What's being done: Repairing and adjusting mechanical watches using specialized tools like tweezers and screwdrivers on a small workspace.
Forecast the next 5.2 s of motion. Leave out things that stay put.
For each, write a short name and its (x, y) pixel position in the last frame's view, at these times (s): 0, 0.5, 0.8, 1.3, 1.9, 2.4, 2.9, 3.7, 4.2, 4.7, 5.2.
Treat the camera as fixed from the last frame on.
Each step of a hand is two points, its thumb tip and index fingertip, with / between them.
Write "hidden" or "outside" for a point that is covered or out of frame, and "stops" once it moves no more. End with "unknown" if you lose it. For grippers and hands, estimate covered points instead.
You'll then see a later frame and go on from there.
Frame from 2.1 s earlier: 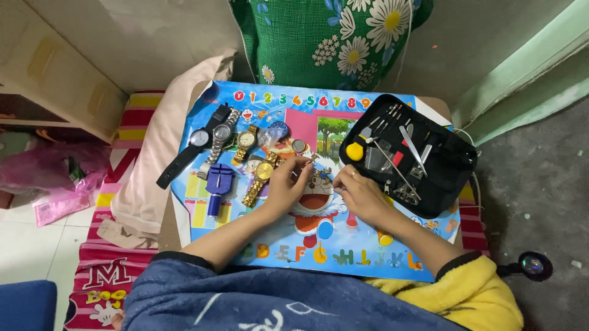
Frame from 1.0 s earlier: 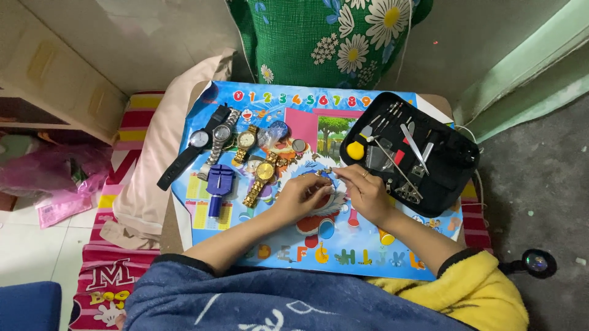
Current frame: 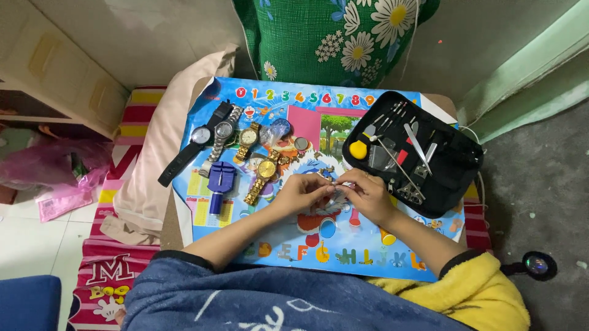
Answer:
small metal watch band link: (333, 184) (332, 184) (332, 185) (333, 185) (332, 184) (333, 184) (332, 185) (332, 186) (330, 188) (330, 190) (320, 169)
left hand: (330, 190)/(332, 191) (330, 190)/(331, 191) (329, 189)/(330, 191) (328, 189)/(330, 191) (329, 190)/(331, 192) (330, 190)/(330, 192) (331, 189)/(331, 191) (329, 188)/(329, 197) (329, 196)/(330, 196) (329, 198)/(330, 198) (320, 174)/(320, 170)
right hand: (341, 186)/(336, 182) (342, 184)/(332, 182) (346, 180)/(333, 173) (347, 180)/(332, 174) (344, 183)/(329, 181) (335, 196)/(328, 183) (334, 195)/(330, 183) (335, 196)/(331, 185) (333, 196)/(329, 186) (333, 196)/(327, 186) (342, 180)/(339, 179)

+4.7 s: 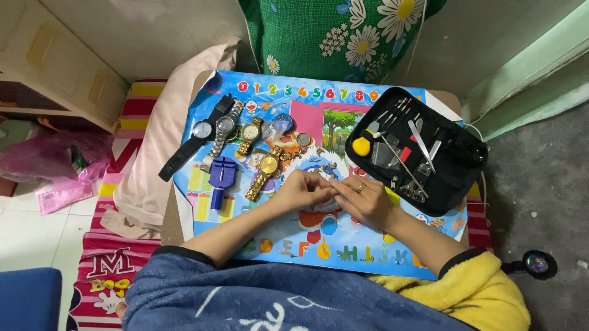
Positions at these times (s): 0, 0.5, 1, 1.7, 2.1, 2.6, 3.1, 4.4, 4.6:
small metal watch band link: (332, 186) (323, 165) (321, 162) (321, 162) (323, 162) (323, 163) (323, 164) (336, 179) (339, 187)
left hand: (331, 194)/(332, 194) (322, 170)/(322, 165) (324, 166)/(322, 164) (322, 166)/(321, 163) (323, 166)/(322, 162) (323, 167)/(323, 164) (322, 167)/(322, 164) (334, 184)/(335, 177) (338, 196)/(340, 191)
right hand: (335, 192)/(329, 182) (344, 176)/(341, 175) (344, 178)/(341, 174) (329, 189)/(332, 185) (327, 192)/(331, 194) (331, 191)/(332, 190) (335, 190)/(330, 190) (350, 179)/(340, 174) (348, 181)/(338, 180)

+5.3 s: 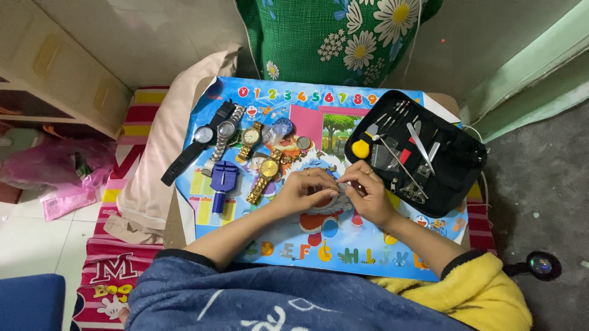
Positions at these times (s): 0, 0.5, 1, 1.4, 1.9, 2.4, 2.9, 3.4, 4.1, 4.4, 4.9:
right hand: (343, 184)/(337, 183) (341, 184)/(336, 183) (348, 181)/(344, 182) (349, 179)/(345, 177) (347, 176)/(342, 174) (349, 173)/(344, 172) (343, 180)/(342, 168) (340, 181)/(343, 175) (339, 185)/(337, 185) (337, 187)/(334, 187) (340, 191)/(333, 187)

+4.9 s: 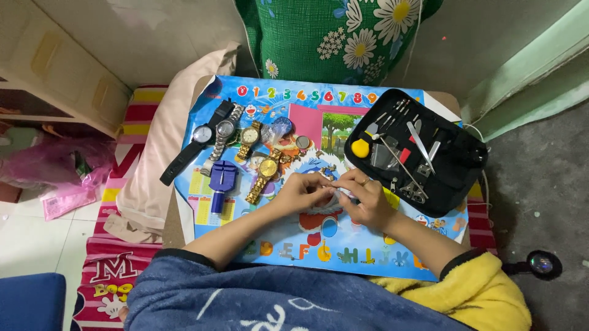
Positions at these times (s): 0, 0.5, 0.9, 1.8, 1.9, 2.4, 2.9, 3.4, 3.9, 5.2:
long thin metal spring bar tool: (404, 167) (404, 167) (404, 167) (404, 167) (404, 167) (404, 167) (404, 167) (404, 167) (404, 167) (368, 186)
small metal watch band link: (333, 188) (335, 191) (332, 192) (330, 187) (329, 187) (329, 181) (323, 170) (318, 164) (312, 158) (333, 187)
left hand: (332, 192)/(334, 189) (333, 195)/(334, 194) (331, 199)/(331, 197) (328, 193)/(328, 193) (329, 191)/(328, 192) (328, 186)/(326, 185) (322, 173)/(320, 173) (319, 166)/(318, 167) (313, 161)/(312, 164) (331, 196)/(329, 193)
right hand: (340, 190)/(332, 186) (335, 195)/(333, 191) (333, 197)/(333, 193) (332, 196)/(329, 187) (331, 197)/(328, 187) (351, 178)/(341, 172) (349, 177)/(335, 175) (347, 171)/(330, 172) (345, 169)/(329, 167) (375, 189)/(371, 187)

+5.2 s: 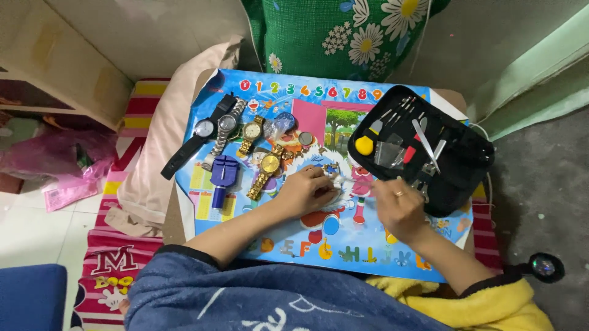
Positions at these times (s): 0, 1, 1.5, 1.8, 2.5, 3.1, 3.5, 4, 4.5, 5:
long thin metal spring bar tool: (370, 184) (366, 195) (365, 195) (368, 195) (368, 195) (367, 193) (414, 156) (415, 150) stops
left hand: (333, 193)/(330, 190) (331, 197)/(328, 190) (327, 198)/(327, 192) (329, 197)/(327, 191) (329, 196)/(327, 191) (330, 196)/(327, 190) (334, 184)/(332, 180) stops
right hand: (377, 187)/(373, 185) (369, 194)/(367, 190) (366, 196)/(369, 192) (366, 193)/(371, 189) (367, 194)/(376, 191) (366, 191)/(374, 189) (415, 162)/(416, 157) (424, 158)/(418, 152) stops

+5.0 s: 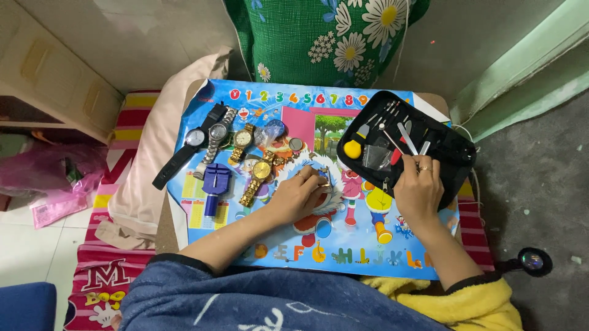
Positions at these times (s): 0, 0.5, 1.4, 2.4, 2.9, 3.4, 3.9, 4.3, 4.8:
long thin metal spring bar tool: (401, 153) (397, 156) (395, 169) stops
small metal watch band link: (327, 185) (327, 184) (321, 178) (311, 169) (302, 160) (304, 160) (313, 165) (323, 175) (324, 178)
left hand: (323, 186)/(326, 182) (323, 185)/(326, 182) (317, 178)/(319, 176) (311, 174)/(312, 172) (297, 161)/(300, 155) (299, 162)/(303, 155) (311, 169)/(314, 163) (318, 180)/(322, 175) (320, 183)/(323, 177)
right hand: (410, 162)/(403, 158) (405, 162)/(400, 162) (332, 199)/(338, 203) (322, 195)/(321, 194) (323, 181)/(314, 174) (316, 185)/(316, 189) (328, 178)/(319, 175) (328, 178)/(324, 177) (327, 177)/(324, 179)

